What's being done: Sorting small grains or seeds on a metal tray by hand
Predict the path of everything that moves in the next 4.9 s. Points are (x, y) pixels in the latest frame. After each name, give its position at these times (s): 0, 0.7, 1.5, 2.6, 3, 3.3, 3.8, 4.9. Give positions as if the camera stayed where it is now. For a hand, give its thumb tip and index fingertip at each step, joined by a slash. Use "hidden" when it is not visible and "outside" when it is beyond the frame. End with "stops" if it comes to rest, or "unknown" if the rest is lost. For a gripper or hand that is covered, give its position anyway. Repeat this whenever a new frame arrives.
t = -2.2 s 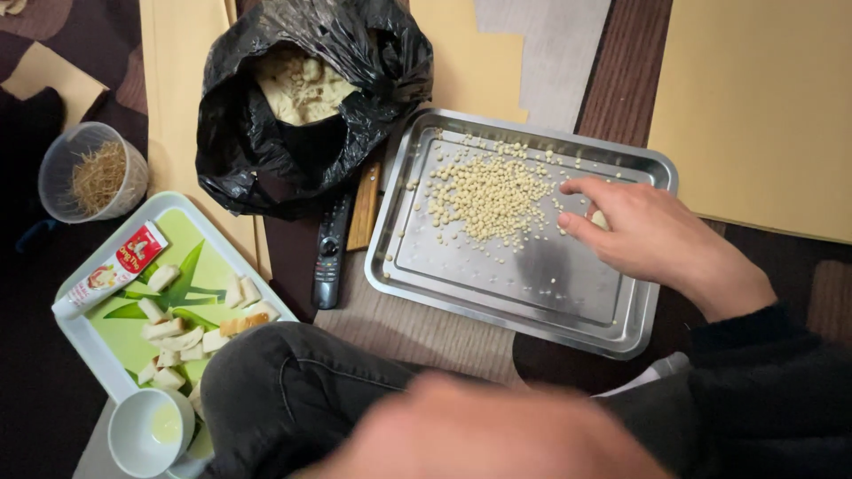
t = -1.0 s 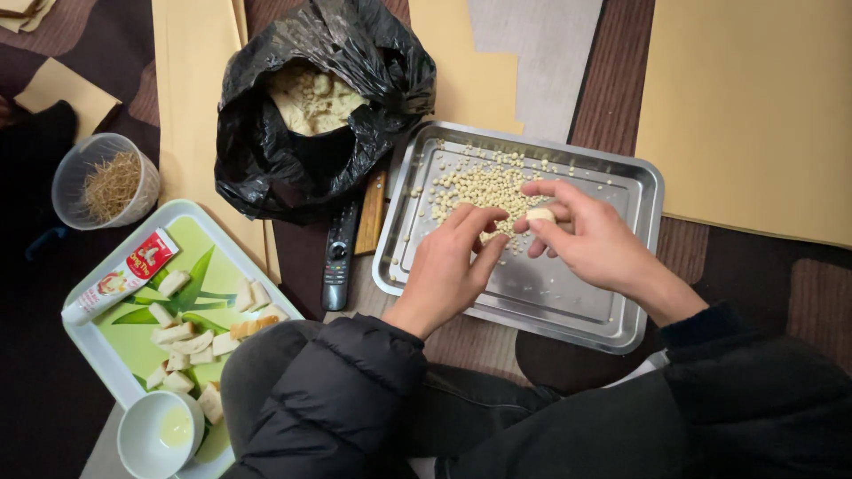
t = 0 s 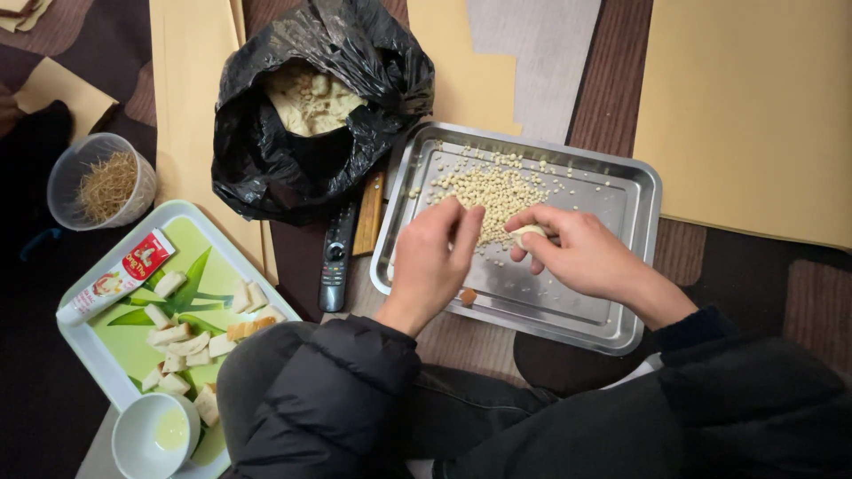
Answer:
small lump of pale dough: (528, 236) (573, 237) (553, 331) (568, 319) (563, 316) (555, 321) (557, 341) (563, 322)
left hand: (475, 211)/(463, 232) (443, 234)/(435, 213) (539, 346)/(537, 331) (515, 337)/(501, 344) (545, 379)/(525, 388) (536, 348)/(535, 324) (544, 351)/(542, 343) (517, 344)/(510, 348)
right hand: (531, 240)/(511, 237) (572, 239)/(562, 223) (547, 332)/(542, 307) (586, 311)/(560, 301) (575, 302)/(552, 292) (566, 310)/(550, 294) (552, 323)/(536, 306) (568, 315)/(549, 303)

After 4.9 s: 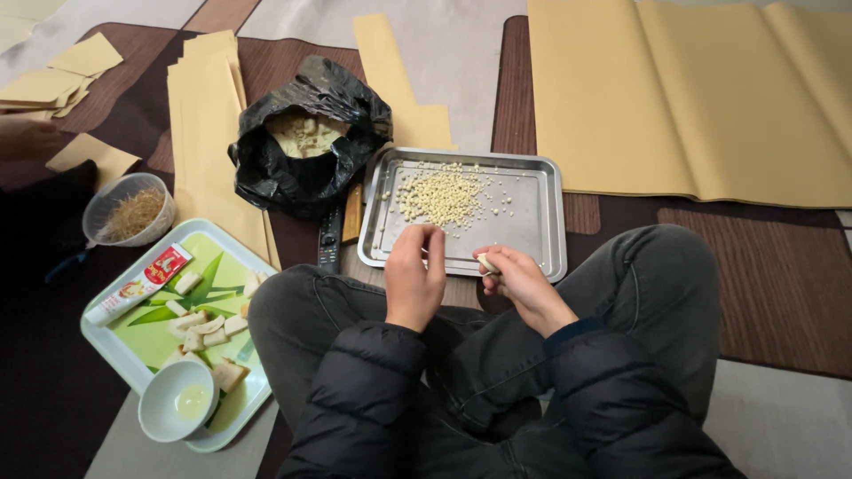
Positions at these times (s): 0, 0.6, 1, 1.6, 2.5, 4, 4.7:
small lump of pale dough: (487, 262) (486, 263) (482, 272) (480, 267) (482, 264) (490, 262) (473, 275)
left hand: (442, 232)/(440, 241) (455, 261)/(458, 246) (473, 269)/(473, 263) (430, 236)/(429, 249) (456, 244)/(440, 266) (438, 237)/(430, 259) (445, 234)/(437, 249)
right hand: (488, 253)/(476, 252) (486, 254)/(477, 250) (479, 261)/(467, 255) (481, 260)/(469, 261) (485, 256)/(472, 256) (488, 247)/(477, 259) (469, 264)/(461, 262)

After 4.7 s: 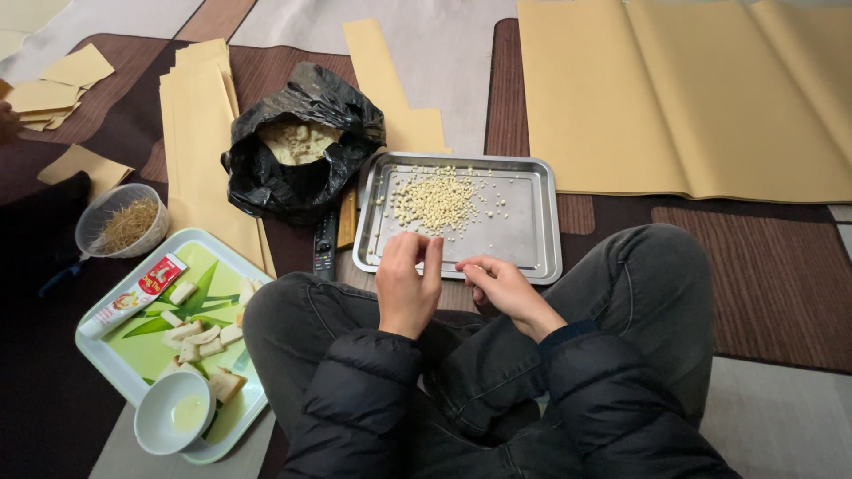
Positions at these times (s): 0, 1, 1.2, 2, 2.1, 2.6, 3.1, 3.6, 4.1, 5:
left hand: (440, 238)/(433, 254) (463, 278)/(460, 277) (460, 272)/(455, 274) (445, 242)/(430, 272) (445, 243)/(427, 279) (464, 279)/(460, 279) (454, 261)/(451, 267) (441, 248)/(442, 259) (444, 244)/(432, 275) (465, 278)/(462, 276)

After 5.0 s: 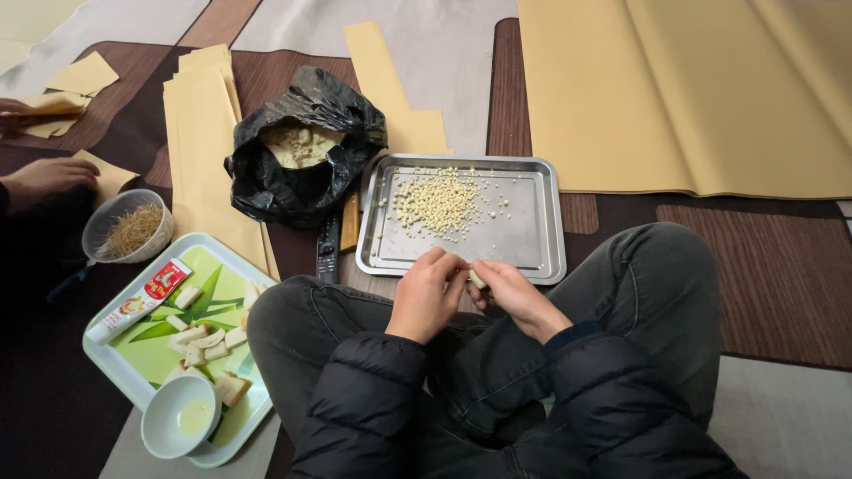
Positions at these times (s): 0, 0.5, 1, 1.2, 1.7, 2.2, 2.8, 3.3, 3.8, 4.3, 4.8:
left hand: (466, 277)/(463, 275) (465, 278)/(461, 277) (429, 245)/(428, 257) (450, 251)/(443, 258) (451, 245)/(441, 263) (450, 263)/(456, 252) (467, 280)/(463, 277) (433, 245)/(430, 261) (454, 248)/(447, 259) (459, 256)/(446, 243) (469, 282)/(463, 282)
right hand: (477, 260)/(464, 278) (471, 266)/(459, 277) (479, 261)/(472, 272) (482, 256)/(470, 263) (478, 263)/(468, 264) (481, 262)/(469, 257) (471, 265)/(459, 275) (477, 262)/(468, 273) (475, 264)/(466, 272) (474, 264)/(465, 270) (474, 269)/(458, 269)

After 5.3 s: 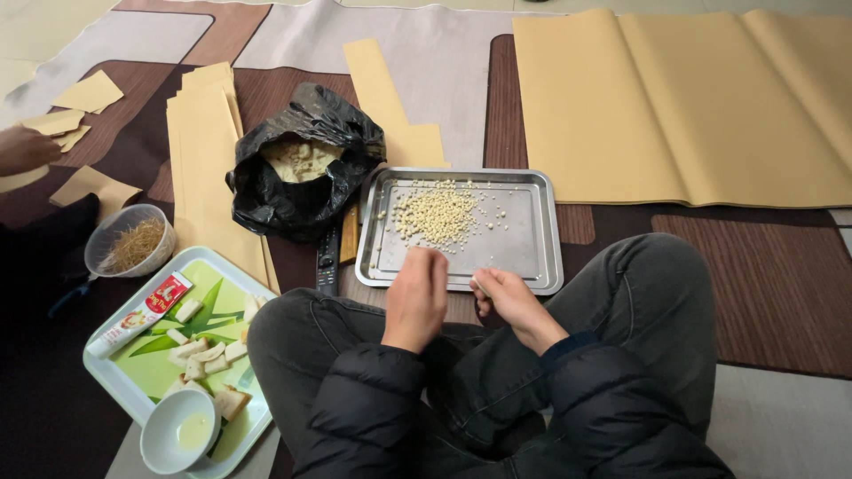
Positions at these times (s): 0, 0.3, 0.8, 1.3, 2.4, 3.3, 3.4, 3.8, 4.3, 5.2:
left hand: (444, 263)/(443, 267) (452, 263)/(447, 273) (450, 266)/(440, 256) (468, 290)/(462, 293) (453, 260)/(449, 271) (464, 289)/(462, 289) (462, 286)/(457, 288) (453, 266)/(443, 288) (449, 259)/(442, 263) (433, 264)/(433, 276)
right hand: (477, 271)/(471, 285) (481, 265)/(471, 283) (477, 270)/(468, 283) (473, 279)/(460, 285) (476, 276)/(464, 283) (472, 280)/(457, 274) (471, 281)/(457, 280) (480, 275)/(466, 276) (480, 272)/(465, 278) (472, 281)/(463, 291)

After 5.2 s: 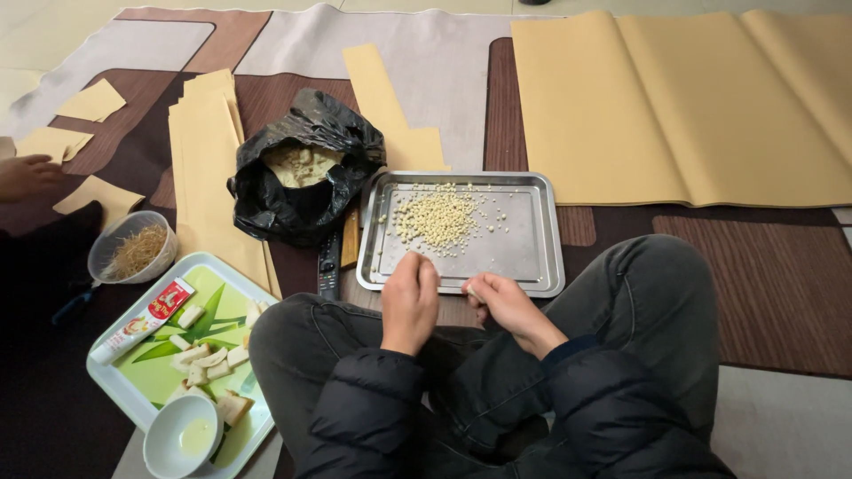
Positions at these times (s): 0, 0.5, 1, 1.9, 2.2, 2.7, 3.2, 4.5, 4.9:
left hand: (433, 267)/(434, 279) (455, 264)/(437, 296) (471, 293)/(469, 282) (424, 260)/(424, 265) (450, 264)/(440, 287) (464, 283)/(463, 284) (446, 267)/(439, 282) (461, 290)/(458, 290) (448, 264)/(439, 285)
right hand: (473, 283)/(464, 293) (478, 276)/(466, 285) (477, 276)/(462, 274) (474, 278)/(467, 294) (473, 278)/(462, 286) (469, 278)/(464, 284) (474, 275)/(482, 297) (474, 281)/(462, 274) (481, 271)/(465, 282)

